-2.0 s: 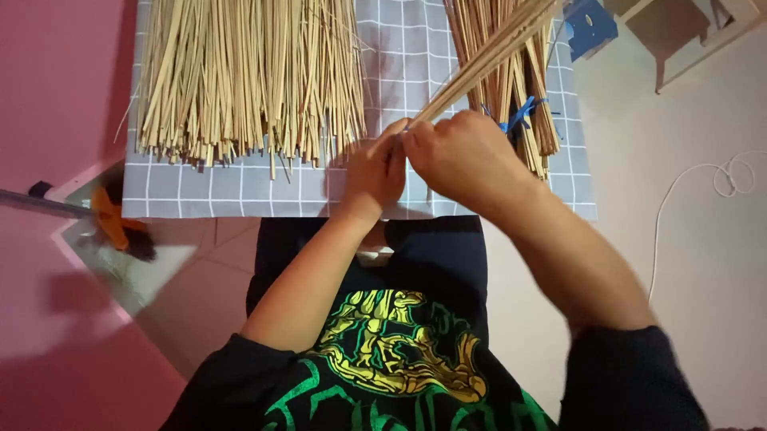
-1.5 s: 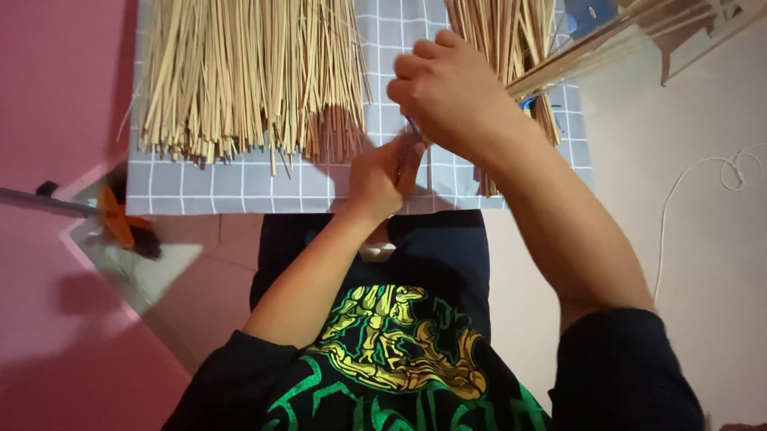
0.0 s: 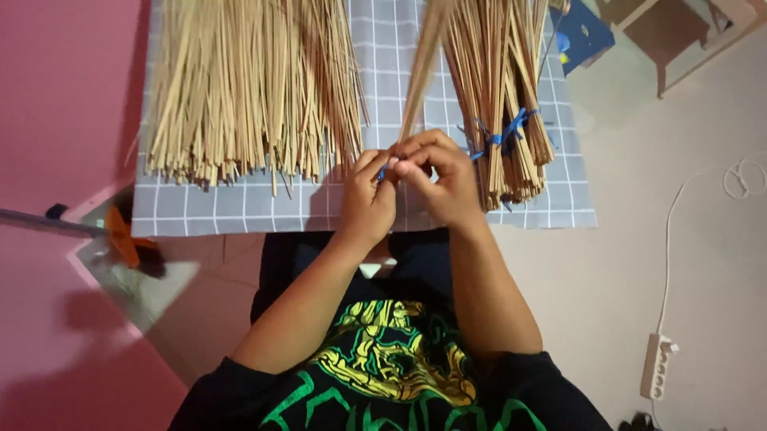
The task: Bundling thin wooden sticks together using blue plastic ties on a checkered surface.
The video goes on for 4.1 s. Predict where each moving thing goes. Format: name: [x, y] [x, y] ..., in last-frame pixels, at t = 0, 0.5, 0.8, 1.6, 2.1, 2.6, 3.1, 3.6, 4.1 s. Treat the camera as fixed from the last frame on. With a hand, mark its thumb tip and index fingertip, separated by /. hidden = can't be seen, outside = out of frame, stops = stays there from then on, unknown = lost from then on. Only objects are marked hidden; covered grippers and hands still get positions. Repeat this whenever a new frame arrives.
bundle of thin wooden sticks: [422, 69] [407, 103] [431, 112] [426, 120] [423, 124] [430, 113] [427, 117] stops
blue plastic tie: [386, 169] [392, 176] [398, 174] [404, 188] [400, 174] [397, 186] [398, 195] stops
left hand: [397, 170]/[408, 155] [385, 190]/[381, 189] [389, 187]/[397, 172] [399, 182]/[409, 178] [399, 179]/[407, 179] [390, 187]/[381, 168] [400, 196]/[386, 178] [392, 192]/[401, 188] [385, 196]/[396, 181]
right hand: [392, 165]/[400, 172] [403, 192]/[394, 183] [401, 182]/[397, 175] [402, 182]/[403, 170] [402, 181]/[398, 172] [403, 186]/[399, 183] [399, 193]/[397, 192] stops

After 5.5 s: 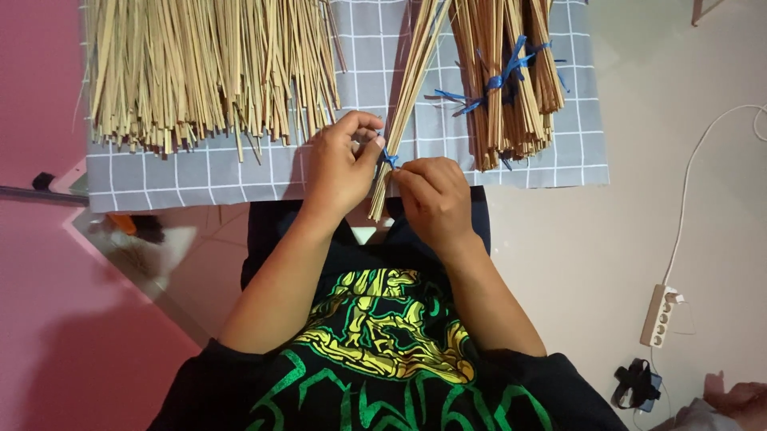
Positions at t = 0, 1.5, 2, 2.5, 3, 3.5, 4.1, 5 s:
bundle of thin wooden sticks: [411, 79] [406, 86] [405, 88] [409, 89] [410, 92] [402, 92] [395, 87] [451, 31]
blue plastic tie: [389, 159] [386, 157] [388, 163] [389, 161] [390, 160] [392, 164] [392, 161] [409, 107]
left hand: [380, 141]/[383, 130] [399, 173]/[383, 124] [388, 177]/[386, 142] [392, 182]/[380, 179] [381, 180]/[374, 186] [386, 186]/[381, 194] [398, 192]/[384, 185] [374, 144]/[355, 117]
right hand: [398, 169]/[396, 176] [394, 165]/[390, 151] [395, 156]/[391, 149] [401, 157]/[397, 150] [403, 151]/[400, 145] [403, 142]/[399, 140] [407, 142]/[404, 139] [407, 88]/[413, 70]

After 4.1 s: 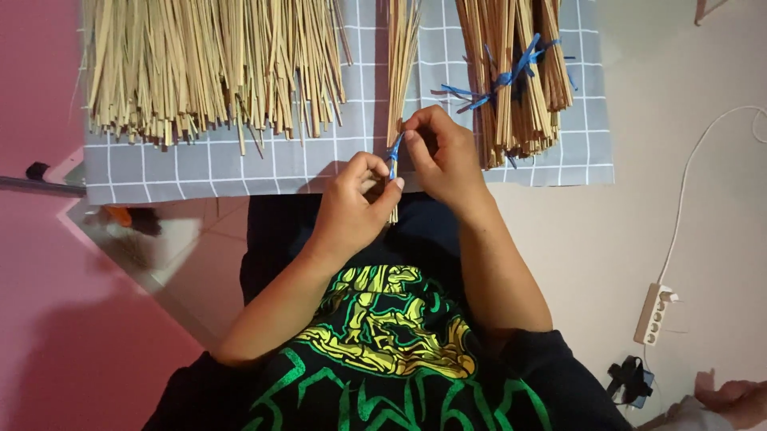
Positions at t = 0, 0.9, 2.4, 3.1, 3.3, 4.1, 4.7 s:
bundle of thin wooden sticks: [399, 77] [460, 19] [561, 3] [557, 1] outside [555, 11] outside
blue plastic tie: [394, 153] [414, 98] [570, 41] [549, 47] [550, 46] [551, 56] [538, 62]
left hand: [400, 185]/[386, 178] [376, 136]/[358, 108] [419, 104]/[416, 89] [416, 108]/[415, 93] [416, 108]/[416, 95] [415, 110]/[413, 96] [370, 78]/[369, 66]
right hand: [410, 134]/[407, 131] [413, 78]/[419, 59] [556, 74]/[595, 49] [515, 88]/[551, 70] [524, 78]/[539, 83] [532, 87]/[557, 69] [419, 80]/[426, 54]

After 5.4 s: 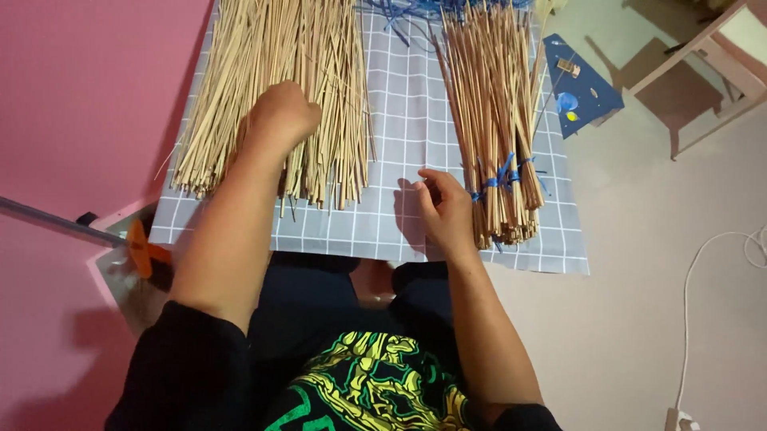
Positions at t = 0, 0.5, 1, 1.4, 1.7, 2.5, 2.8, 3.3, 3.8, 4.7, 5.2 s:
thin wooden stick: hidden [349, 127] [454, 161] [462, 89] [464, 86] [465, 85] [481, 78] [457, 88] [442, 89] [481, 100] [517, 94]
thin wooden stick: hidden hidden hidden hidden [298, 78] [368, 69] [396, 73] [448, 93] [404, 88] [478, 100] [505, 93]
thin pale wooden stick: hidden hidden hidden hidden hidden hidden [353, 149] [353, 149] [353, 149] [363, 136] [400, 213]
left hand: [305, 112]/[300, 118] [342, 123]/[352, 116] [351, 144]/[358, 128] [304, 135]/[292, 142] [300, 135]/[292, 141] [328, 157]/[333, 152] [362, 172]/[364, 160] [405, 193]/[403, 186] [400, 189]/[401, 186] [338, 145]/[339, 154] [350, 171]/[372, 161]
right hand: [419, 186]/[419, 174] [418, 189]/[414, 173] [434, 182]/[424, 175] [412, 192]/[409, 180] [413, 191]/[409, 179] [418, 186]/[412, 177] [425, 179]/[417, 173] [403, 191]/[402, 184] [401, 192]/[398, 186] [409, 190]/[405, 189] [441, 170]/[437, 165]

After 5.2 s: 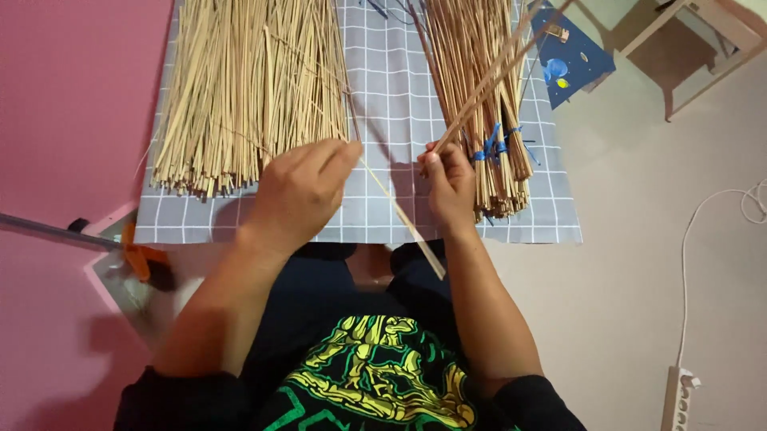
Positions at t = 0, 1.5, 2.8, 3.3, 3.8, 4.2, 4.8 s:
thin wooden stick: [503, 72] [466, 83] [488, 59] [467, 63] [456, 76] [420, 87] [501, 68]
thin wooden stick: [491, 72] [440, 85] [469, 55] [452, 61] [430, 73] [405, 83] [485, 67]
thin pale wooden stick: [389, 198] [449, 77] [464, 57] [448, 64] [424, 76] [399, 86] [467, 65]
thin wooden stick: hidden hidden [344, 61] [423, 83] [374, 80] [392, 88] [483, 73]
left hand: [337, 158]/[359, 146] [391, 135]/[393, 140] [355, 174]/[355, 167] [373, 179]/[374, 179] [375, 182]/[379, 183] [376, 188]/[378, 185] [271, 82]/[254, 89]
right hand: [431, 154]/[426, 149] [402, 178]/[396, 178] [408, 172]/[401, 169] [401, 174]/[395, 172] [382, 181]/[378, 179] [379, 193]/[372, 179] [396, 183]/[392, 173]

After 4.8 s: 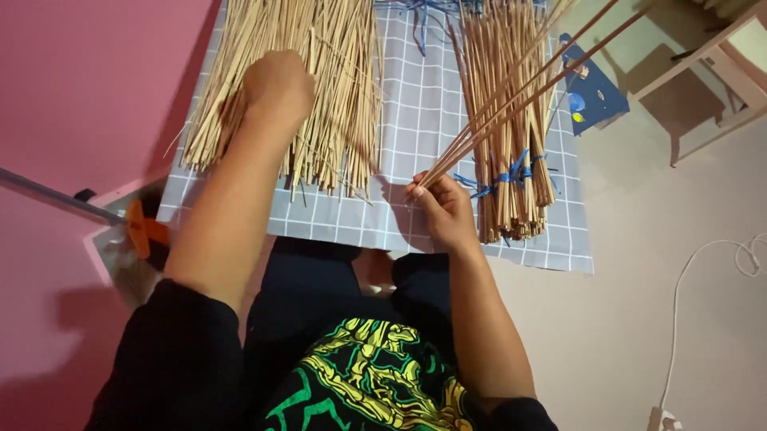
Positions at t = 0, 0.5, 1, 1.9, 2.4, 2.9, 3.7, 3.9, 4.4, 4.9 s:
thin wooden stick: [533, 93] [537, 99] [533, 101] [524, 110] [603, 116] [636, 101] [695, 75] [711, 68] [614, 71] [572, 97]
thin wooden stick: [518, 91] [522, 94] [519, 94] [510, 103] [595, 113] [622, 99] [669, 73] [682, 66] [584, 65] [536, 93]
thin pale wooden stick: [503, 86] [502, 90] [500, 92] [495, 100] [567, 108] [601, 95] [663, 72] [680, 66] [576, 67] [517, 91]
thin wooden stick: [515, 96] [520, 98] [516, 99] [508, 107] [596, 118] [628, 104] [685, 77] [701, 70] [604, 74] [563, 99]
thin wooden stick: hidden hidden hidden hidden [338, 8] [438, 94] [212, 1] [250, 4] [347, 11] [362, 63]
left hand: [306, 79]/[288, 83] [281, 79]/[274, 89] [270, 44]/[268, 54] [286, 4]/[282, 2] [305, 31]/[306, 26] [278, 99]/[282, 93] [185, 19]/[185, 0] outside [353, 58]/[362, 53] [410, 140]/[411, 143]
right hand: [416, 190]/[414, 181] [416, 189]/[414, 180] [417, 189]/[415, 180] [415, 190]/[414, 179] [447, 182]/[447, 170] [620, 57]/[610, 49] [607, 154]/[601, 156] [670, 122]/[645, 128] [530, 134]/[514, 121] [454, 160]/[434, 167]

